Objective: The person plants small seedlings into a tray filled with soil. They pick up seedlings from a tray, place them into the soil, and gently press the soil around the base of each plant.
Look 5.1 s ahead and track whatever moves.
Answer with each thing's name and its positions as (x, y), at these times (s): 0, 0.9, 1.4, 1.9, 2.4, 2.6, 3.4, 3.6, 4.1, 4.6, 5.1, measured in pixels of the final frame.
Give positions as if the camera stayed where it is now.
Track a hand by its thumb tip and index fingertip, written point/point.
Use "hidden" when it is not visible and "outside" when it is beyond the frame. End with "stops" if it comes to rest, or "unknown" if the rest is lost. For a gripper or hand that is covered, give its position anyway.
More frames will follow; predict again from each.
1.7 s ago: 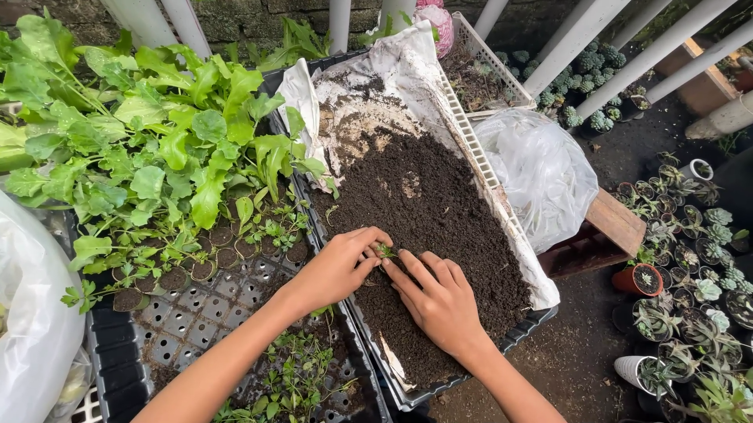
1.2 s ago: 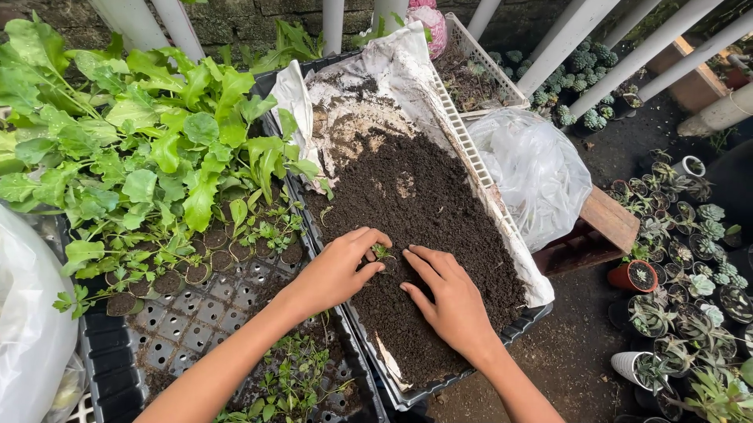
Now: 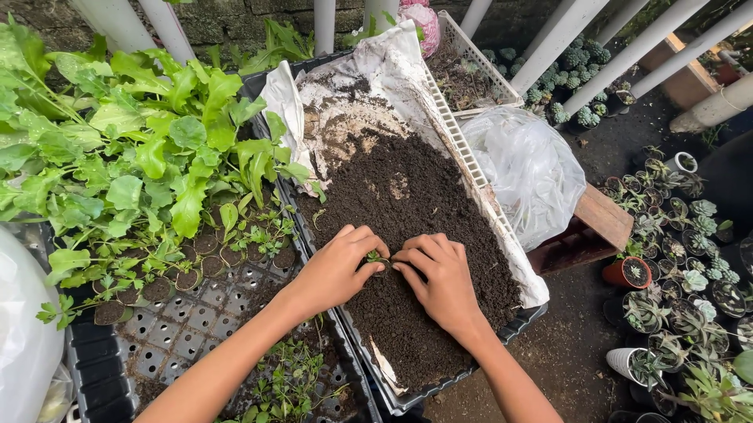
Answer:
soil-filled leaf pot with seedling: (379, 263) (376, 264) (376, 261) (377, 265) (366, 272) (333, 283) (244, 286) (250, 279) (254, 269) stops
left hand: (380, 264)/(381, 259) (370, 265)/(377, 238) (367, 266)/(378, 240) (364, 273)/(364, 258) (353, 287)/(358, 274) (319, 298)/(323, 281) (236, 297)/(233, 277) (239, 287)/(239, 269) (244, 282)/(244, 263) (227, 297)/(224, 268) (176, 323)/(171, 294)
right hand: (398, 264)/(399, 264) (398, 282)/(390, 253) (385, 293)/(387, 261) (390, 280)/(385, 259) (372, 288)/(373, 270) (342, 297)/(343, 280) (257, 299)/(248, 278) (261, 286)/(252, 268) (266, 278)/(260, 259) (269, 314)/(269, 301) (221, 342)/(224, 344)

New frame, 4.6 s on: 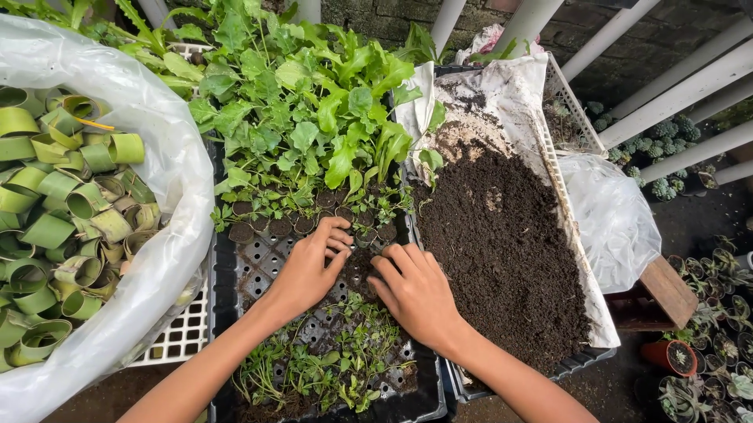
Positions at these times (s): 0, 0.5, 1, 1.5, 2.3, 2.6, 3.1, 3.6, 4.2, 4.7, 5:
green rolled leaf ring: hidden hidden hidden (80, 299) (223, 250) (359, 264) (473, 274) (490, 267) stops
left hand: (342, 252)/(345, 226) (309, 259)/(310, 233) (127, 284)/(140, 267) (64, 349)/(66, 324) (189, 288)/(219, 265) (317, 284)/(347, 275) (455, 281)/(459, 279) (469, 268)/(474, 268) (477, 268)/(474, 269) (477, 270)/(470, 274) (466, 269)/(483, 264)
right hand: (372, 278)/(376, 266) (338, 288)/(339, 290) (167, 290)/(165, 285) (97, 307)/(86, 306) (235, 268)/(227, 253) (371, 284)/(366, 270) (487, 286)/(481, 284) (507, 275)/(502, 277) (507, 278)/(499, 270) (503, 278)/(497, 270) (500, 280)/(504, 265)

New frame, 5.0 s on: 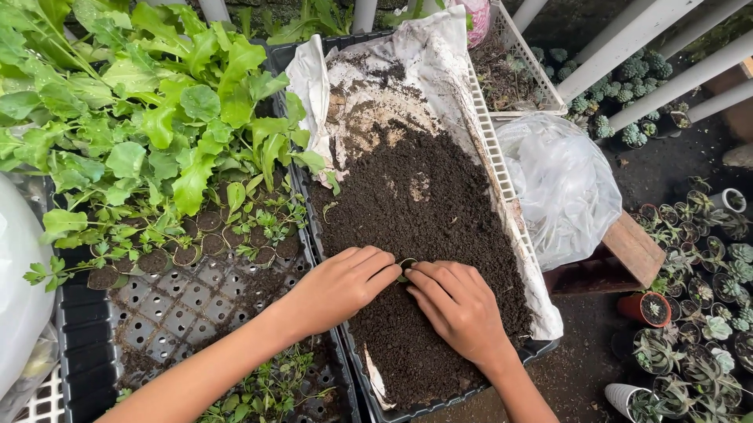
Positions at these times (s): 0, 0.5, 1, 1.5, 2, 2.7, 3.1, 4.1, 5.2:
left hand: (377, 278)/(394, 271) (320, 303)/(337, 289) (305, 307)/(334, 287) (302, 306)/(331, 283) (300, 307)/(330, 284) (299, 305)/(327, 285) (304, 304)/(327, 285) (270, 317)/(311, 279) (304, 347)/(297, 334)
right hand: (408, 290)/(410, 273) (361, 318)/(351, 294) (352, 320)/(337, 287) (356, 315)/(337, 285) (360, 314)/(340, 289) (356, 333)/(341, 303) (351, 343)/(342, 313) (335, 324)/(331, 303) (354, 313)/(349, 315)

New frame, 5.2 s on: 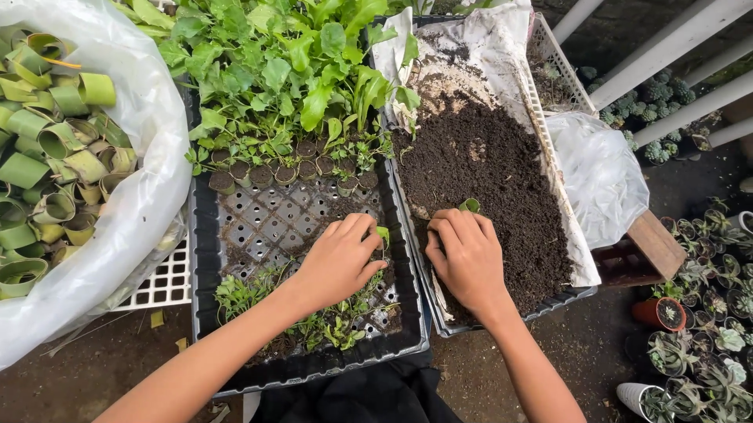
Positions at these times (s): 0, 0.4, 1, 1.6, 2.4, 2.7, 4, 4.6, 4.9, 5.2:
small green seedling: (382, 240) (382, 240) (373, 250) (375, 252) (380, 241) (387, 239) (403, 207) (403, 209) (409, 208) (414, 206)
left hand: (381, 263)/(373, 254) (377, 239)/(378, 229) (365, 271)/(374, 267) (370, 263)/(370, 263) (387, 253)/(379, 262) (392, 245)/(383, 257) (398, 224)/(406, 226) (405, 228)/(417, 225) (414, 231)/(421, 227) (422, 231)/(423, 231)
right hand: (433, 230)/(431, 229) (437, 238)/(437, 237) (433, 244)/(431, 244) (389, 284)/(378, 282) (396, 252)/(392, 250) (394, 241)/(394, 231) (408, 224)/(421, 216) (419, 228)/(421, 223) (421, 233)/(423, 230) (427, 240)/(428, 232)

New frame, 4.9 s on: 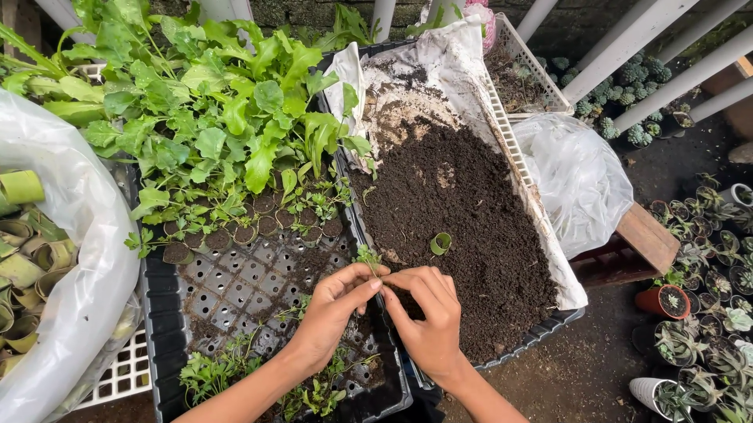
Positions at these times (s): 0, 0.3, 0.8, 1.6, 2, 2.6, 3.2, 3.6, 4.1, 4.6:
small green seedling: (369, 260) (375, 256) (376, 256) (439, 227) (448, 242) (342, 303) (326, 302) (315, 313) (345, 255) (377, 248)
left hand: (378, 282)/(387, 274) (387, 281)/(389, 280) (387, 270)/(394, 265) (446, 239)/(442, 236) (451, 259)/(451, 255) (348, 322)/(356, 306) (313, 325)/(333, 325) (294, 323)/(314, 330) (324, 281)/(345, 266) (360, 278)/(372, 257)
right hand: (384, 288)/(385, 283) (391, 292)/(392, 283) (397, 290)/(398, 282) (465, 268)/(482, 233) (471, 252)/(468, 224) (355, 291)/(348, 283) (355, 291)/(348, 281) (361, 301)/(356, 293) (345, 322)/(344, 310) (361, 284)/(367, 276)

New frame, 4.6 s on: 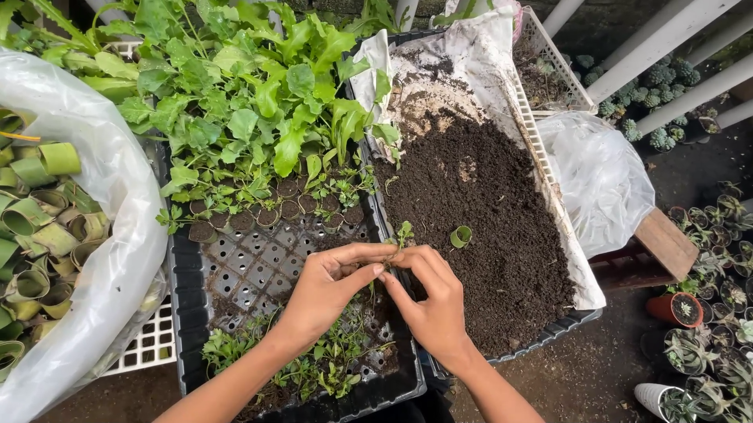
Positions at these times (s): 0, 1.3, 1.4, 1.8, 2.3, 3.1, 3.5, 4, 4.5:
small green seedling: (401, 239) (386, 236) (392, 236) (387, 238) (394, 240) (428, 243) (481, 222) (479, 215) (479, 224)
left hand: (383, 267)/(396, 247) (381, 266)/(378, 237) (386, 267)/(381, 236) (395, 270)/(389, 236) (403, 266)/(399, 231) (427, 249)/(438, 233) (477, 228)/(488, 212) (476, 220)/(484, 206) (477, 225)/(485, 218)
right hand: (384, 273)/(390, 266) (379, 283)/(381, 261) (380, 282)/(383, 262) (394, 280)/(390, 273) (409, 284)/(406, 276) (430, 276)/(427, 265) (492, 252)/(492, 235) (490, 238)/(496, 203) (486, 241)/(480, 209)

